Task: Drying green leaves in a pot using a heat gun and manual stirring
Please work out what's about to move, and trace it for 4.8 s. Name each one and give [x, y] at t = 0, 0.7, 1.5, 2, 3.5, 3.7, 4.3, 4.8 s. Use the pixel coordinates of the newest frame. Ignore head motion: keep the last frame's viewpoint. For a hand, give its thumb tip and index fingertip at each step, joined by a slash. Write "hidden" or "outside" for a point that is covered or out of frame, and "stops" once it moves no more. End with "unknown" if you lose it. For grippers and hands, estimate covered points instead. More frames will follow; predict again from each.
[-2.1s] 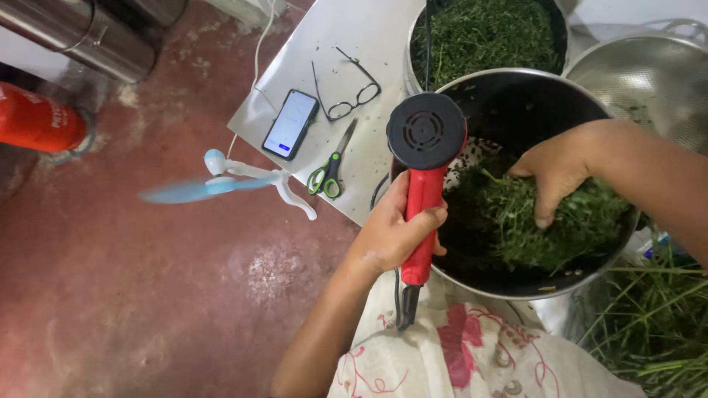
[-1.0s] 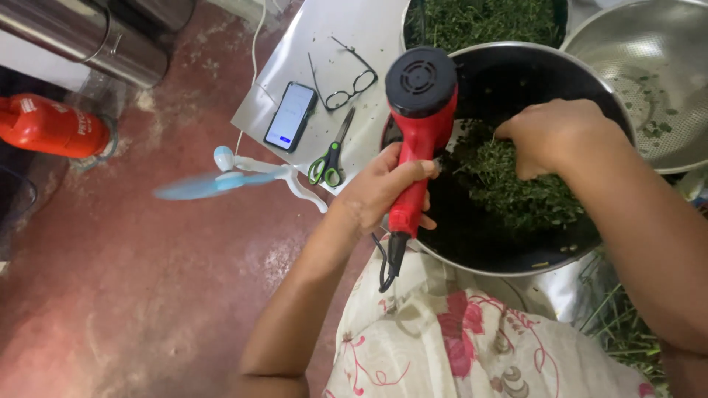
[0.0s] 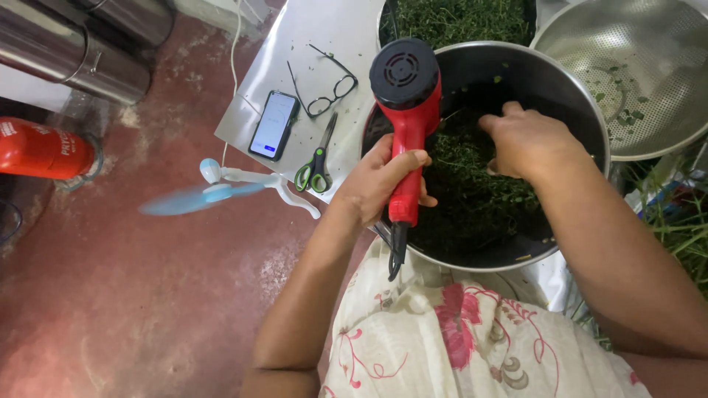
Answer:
red and black heat gun: [408, 118] [408, 119] [385, 185] [360, 204] [357, 199] [357, 199] [362, 209] [373, 206]
bunch of green leaves: [478, 177] [476, 176] [476, 188] [483, 164] [452, 168] [462, 161] [473, 150] [479, 134]
left hand: [428, 156]/[421, 143] [426, 157]/[420, 142] [396, 242]/[402, 189] [368, 263]/[374, 199] [363, 259]/[375, 199] [362, 257]/[373, 196] [364, 261]/[376, 218] [374, 261]/[384, 209]
right hand: [488, 171]/[484, 126] [485, 170]/[485, 131] [466, 202]/[452, 158] [505, 137]/[478, 106] [476, 151]/[478, 152] [474, 220]/[432, 227] [520, 138]/[479, 128] [528, 109]/[509, 88]

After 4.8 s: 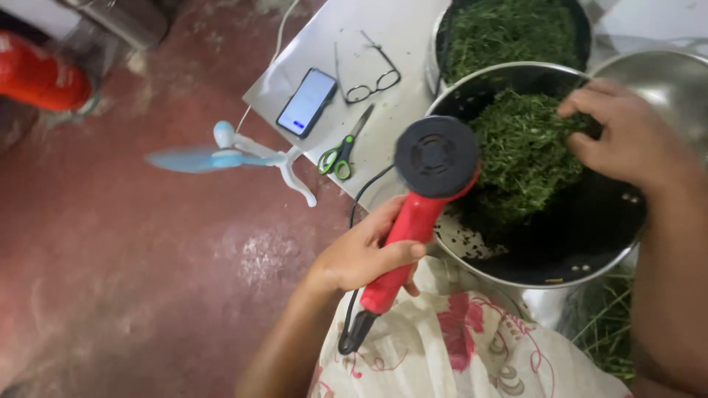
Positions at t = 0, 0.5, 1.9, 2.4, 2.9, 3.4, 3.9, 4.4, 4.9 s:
red and black heat gun: [426, 197] [437, 194] [429, 194] [446, 189] [482, 136] [471, 140] [468, 138] [464, 128] [463, 129]
left hand: [422, 249]/[431, 203] [432, 244]/[436, 208] [424, 242]/[432, 201] [442, 239]/[444, 204] [480, 187]/[462, 166] [471, 186]/[460, 167] [470, 182]/[457, 165] [461, 170]/[444, 158] [462, 170]/[445, 162]
right hand: [577, 138]/[564, 115] [575, 139]/[561, 120] [579, 139]/[563, 121] [577, 137]/[562, 121] [580, 133]/[566, 116] [581, 133]/[568, 119] [579, 131]/[566, 118] [569, 126]/[558, 108] [573, 131]/[562, 113]

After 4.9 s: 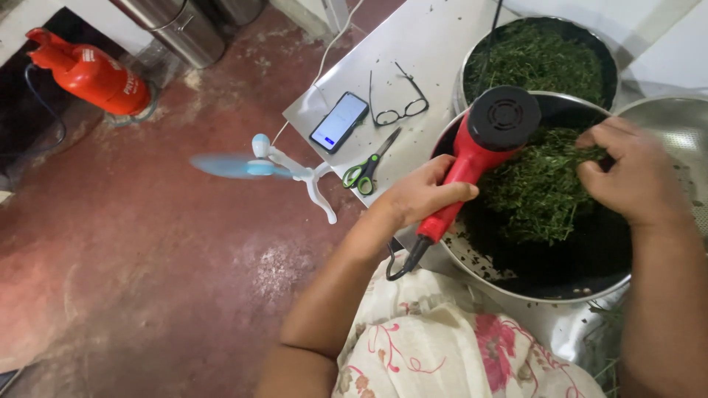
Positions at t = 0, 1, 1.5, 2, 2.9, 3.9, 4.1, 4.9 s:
red and black heat gun: [479, 153] [487, 150] [487, 151] [453, 152] [421, 197] [408, 177] [400, 186] [404, 195]
bunch of green leaves: [540, 186] [542, 183] [545, 182] [588, 192] [498, 205] [561, 208] [570, 204] [526, 189]
left hand: [475, 190]/[461, 182] [480, 189]/[466, 182] [481, 187]/[467, 182] [439, 207]/[453, 176] [400, 255]/[415, 229] [381, 242]/[400, 221] [371, 251]/[392, 233] [372, 257]/[392, 241]
right hand: [590, 165]/[580, 148] [597, 164]/[588, 145] [588, 151]/[585, 135] [663, 177]/[670, 146] [511, 193]/[505, 177] [545, 191]/[544, 141] [555, 177]/[556, 126] [547, 163]/[539, 114]

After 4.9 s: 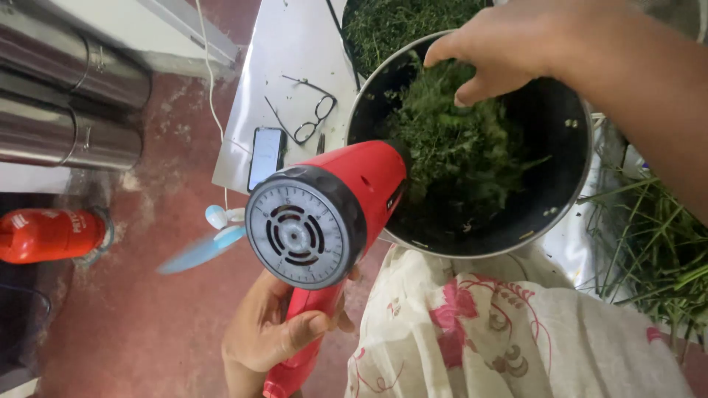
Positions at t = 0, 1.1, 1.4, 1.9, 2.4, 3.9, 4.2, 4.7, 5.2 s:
red and black heat gun: [329, 230] [431, 215] [369, 190] [338, 204] [332, 191] [332, 186] [363, 184] [366, 163] [350, 154]
bunch of green leaves: [454, 138] [485, 141] [485, 141] [445, 166] [488, 122] [453, 157] [464, 161] [463, 163] [456, 180]
left hand: [324, 321]/[346, 277] [423, 273]/[435, 227] [371, 259]/[379, 212] [344, 280]/[353, 231] [339, 276]/[347, 221] [344, 268]/[355, 225] [367, 258]/[377, 213] [375, 224]/[379, 176] [360, 215]/[370, 174]
right hand: [462, 97]/[428, 53] outside/[538, 14] [473, 87]/[471, 89] [464, 177]/[447, 166] [526, 143]/[486, 88] [477, 128]/[442, 98] [503, 32]/[497, 32] [456, 126]/[434, 114] [452, 218]/[426, 216]

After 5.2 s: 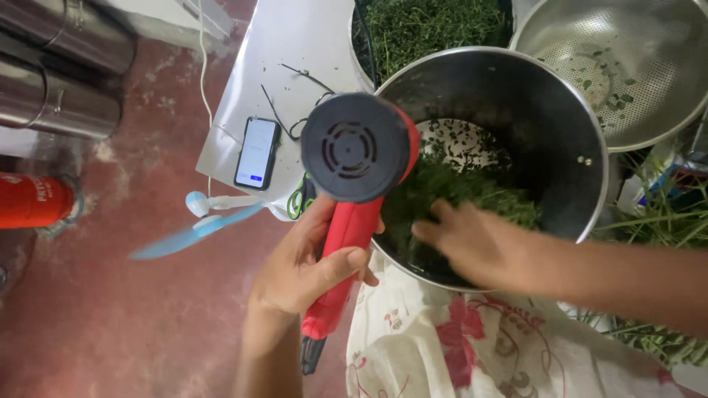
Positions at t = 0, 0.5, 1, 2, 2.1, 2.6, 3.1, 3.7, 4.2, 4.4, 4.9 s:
red and black heat gun: [356, 182] [431, 139] [488, 113] [389, 202] [374, 220] [330, 254] [344, 283] [351, 265] [362, 240] [346, 250] [345, 260]
bunch of green leaves: [459, 208] [469, 209] [491, 203] [491, 203] [462, 200] [457, 213] [474, 184] [455, 193] [481, 165] [451, 170] [457, 184]
left hand: [364, 253]/[374, 202] [418, 212]/[434, 170] [470, 186]/[481, 156] [393, 275]/[401, 212] [378, 297]/[387, 240] [344, 330]/[348, 268] [349, 383]/[362, 302] [356, 354]/[363, 290] [361, 320]/[366, 256] [347, 330]/[354, 264] [341, 353]/[352, 301]
right hand: [448, 243]/[421, 236] [487, 232]/[447, 218] [642, 68]/[659, 50] [516, 114]/[506, 109] [472, 153]/[460, 131] [478, 197]/[424, 176] [533, 132]/[501, 61] [484, 234]/[456, 195] [442, 194]/[425, 192] [516, 157]/[457, 153] [530, 171]/[526, 174]

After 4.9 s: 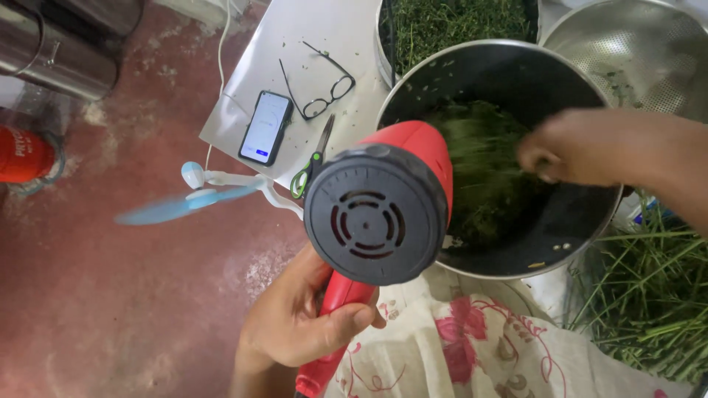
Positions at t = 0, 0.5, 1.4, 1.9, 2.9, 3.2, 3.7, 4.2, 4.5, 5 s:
red and black heat gun: [378, 223] [360, 220] [352, 221] [371, 226] [356, 220] [357, 230] [364, 234] [360, 224] [345, 236] [350, 238]
bunch of green leaves: [487, 168] [486, 185] [480, 160] [483, 164] [480, 149] [488, 146] [468, 169] [478, 167] [536, 196] [479, 177]
left hand: [369, 313]/[380, 266] [356, 323]/[357, 294] [344, 327]/[355, 315] [361, 334]/[367, 305] [354, 315]/[358, 307] [351, 331]/[354, 317] [358, 329]/[361, 300] [376, 317]/[382, 286] [363, 323]/[371, 293] [355, 333]/[360, 330]
right hand: [546, 171]/[541, 175] [474, 213]/[454, 212] [485, 140]/[469, 110] [502, 162]/[511, 141] [478, 186]/[488, 194] [546, 161]/[500, 133] [497, 196]/[506, 199] [483, 211]/[474, 211] [535, 192]/[491, 175] [490, 194]/[482, 148]

